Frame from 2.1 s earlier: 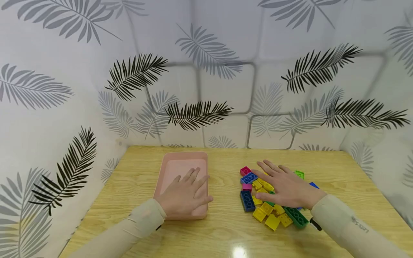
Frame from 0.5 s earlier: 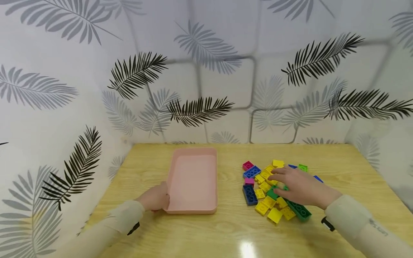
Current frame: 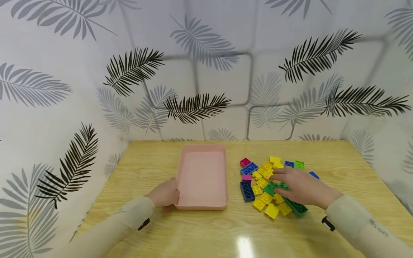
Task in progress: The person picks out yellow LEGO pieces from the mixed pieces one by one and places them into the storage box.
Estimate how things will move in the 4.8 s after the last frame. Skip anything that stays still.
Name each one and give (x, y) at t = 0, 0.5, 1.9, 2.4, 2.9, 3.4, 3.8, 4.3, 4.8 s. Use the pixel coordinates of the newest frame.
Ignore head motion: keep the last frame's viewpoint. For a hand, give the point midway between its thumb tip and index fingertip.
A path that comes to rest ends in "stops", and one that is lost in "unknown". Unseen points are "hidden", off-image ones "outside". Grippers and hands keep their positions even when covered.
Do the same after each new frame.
pink storage tray: (203, 176) (213, 174) stops
yellow square LEGO piece: (272, 211) (272, 211) (272, 211) (270, 209) (271, 210) (256, 187) (242, 171) (223, 162) (214, 164)
left hand: (182, 186) (190, 180) (191, 187) (191, 186) (191, 187) (191, 185) stops
right hand: (268, 181) (269, 181) (267, 192) (263, 206) (264, 205) (251, 185) (237, 171) (220, 163) (213, 164)

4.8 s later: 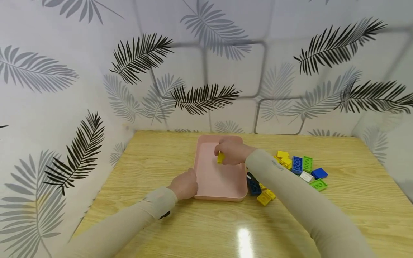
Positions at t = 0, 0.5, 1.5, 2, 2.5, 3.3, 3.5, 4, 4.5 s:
yellow square LEGO piece: (270, 194) (270, 194) (270, 194) (270, 194) (271, 193) (268, 185) (263, 176) (233, 165) (218, 165)
right hand: (219, 157) (220, 160) (248, 172) (264, 186) (264, 191) (264, 181) (258, 173) (232, 163) (218, 163)

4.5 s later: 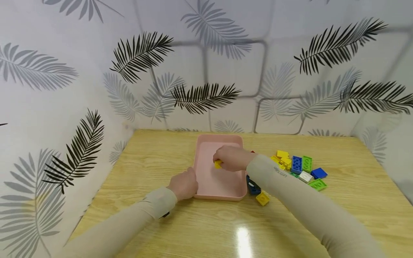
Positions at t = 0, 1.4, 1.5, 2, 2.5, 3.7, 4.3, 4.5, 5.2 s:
yellow square LEGO piece: (217, 164) (222, 174) stops
yellow square LEGO piece: (263, 199) (263, 199) (263, 199) (263, 199) (264, 198) (243, 180) (223, 163) (217, 160) (211, 162)
right hand: (218, 162) (240, 173) (243, 176) (256, 194) (259, 197) (239, 180) (220, 163) (216, 160) (210, 161)

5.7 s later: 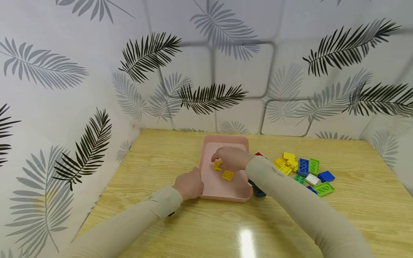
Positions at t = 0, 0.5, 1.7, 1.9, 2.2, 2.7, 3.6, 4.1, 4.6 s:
yellow square LEGO piece: (295, 207) (295, 207) (295, 204) (296, 202) (295, 203) (297, 207) (288, 201) (260, 182) (227, 173)
right hand: (216, 163) (239, 163) (282, 200) (282, 198) (283, 199) (286, 204) (279, 198) (253, 180) (227, 169)

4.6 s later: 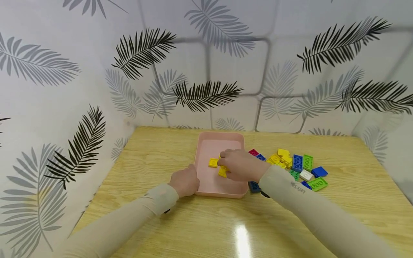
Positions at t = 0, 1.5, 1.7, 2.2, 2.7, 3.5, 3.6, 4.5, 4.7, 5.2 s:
yellow square LEGO piece: (223, 171) (211, 175) stops
yellow square LEGO piece: (283, 191) (283, 191) (283, 191) (283, 191) (284, 192) (283, 194) (282, 195) (263, 179) (253, 168) (238, 154)
right hand: (222, 166) (233, 169) (245, 171) (270, 182) (277, 188) (275, 191) (275, 192) (258, 178) (247, 169) (234, 156)

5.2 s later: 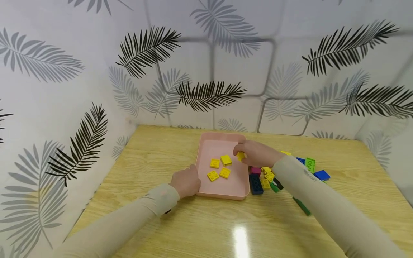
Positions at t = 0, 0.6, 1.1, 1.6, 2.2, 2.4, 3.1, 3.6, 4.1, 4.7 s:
yellow square LEGO piece: (265, 184) (265, 184) (265, 184) (265, 184) (265, 184) (265, 184) (264, 182) (265, 181) (257, 171) (224, 162)
right hand: (236, 157) (231, 151) (232, 153) (249, 157) (262, 177) (262, 179) (257, 180) (259, 179) (252, 169) (223, 161)

